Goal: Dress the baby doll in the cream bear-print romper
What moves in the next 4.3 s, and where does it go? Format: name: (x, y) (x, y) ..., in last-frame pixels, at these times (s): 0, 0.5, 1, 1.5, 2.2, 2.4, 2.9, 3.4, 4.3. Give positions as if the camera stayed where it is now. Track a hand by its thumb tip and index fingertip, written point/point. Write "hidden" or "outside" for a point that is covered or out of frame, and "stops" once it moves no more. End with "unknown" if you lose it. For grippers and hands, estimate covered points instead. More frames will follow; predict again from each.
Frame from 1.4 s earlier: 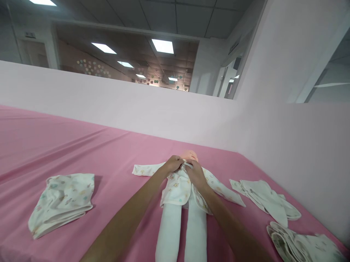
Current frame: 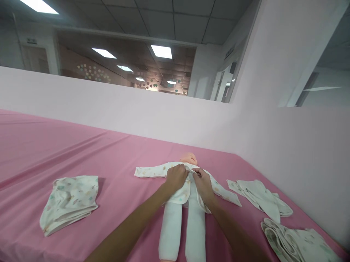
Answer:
left hand: (186, 169)/(184, 173) (185, 168)/(184, 171) (185, 169)/(185, 172) (186, 172)/(185, 175) (185, 171)/(185, 176) (185, 169)/(185, 174) (184, 170)/(185, 171) (187, 187)/(187, 186) (186, 182)/(186, 183)
right hand: (194, 173)/(191, 170) (195, 171)/(191, 168) (195, 171)/(191, 169) (192, 172)/(188, 169) (189, 174)/(184, 177) (189, 175)/(187, 168) (192, 176)/(189, 169) (196, 186)/(193, 187) (199, 185)/(194, 182)

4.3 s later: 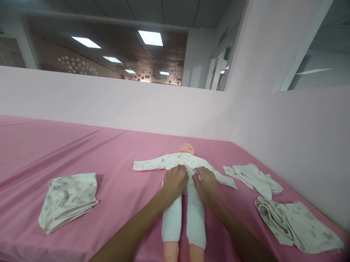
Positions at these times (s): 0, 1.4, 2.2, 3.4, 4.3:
right hand: (197, 174)/(192, 171) (190, 172)/(186, 177) (189, 175)/(187, 167) (190, 177)/(189, 174) (194, 171)/(198, 175)

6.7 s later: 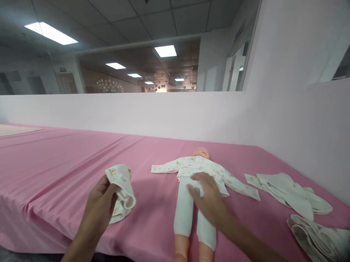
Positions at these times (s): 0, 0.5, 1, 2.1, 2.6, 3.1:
cream bear-print baby pants: (121, 191) (185, 194) (190, 205) (181, 213) (187, 204) (190, 222)
left hand: (123, 184)/(122, 174) (152, 210)/(150, 189) (153, 229)/(158, 219) (179, 222)/(171, 193) (150, 160)/(152, 153) (194, 155)/(199, 154)
right hand: (191, 186)/(192, 179) (210, 170)/(206, 165) (231, 185)/(235, 177) (187, 214)/(191, 230) (255, 180)/(242, 176) (276, 192)/(252, 176)

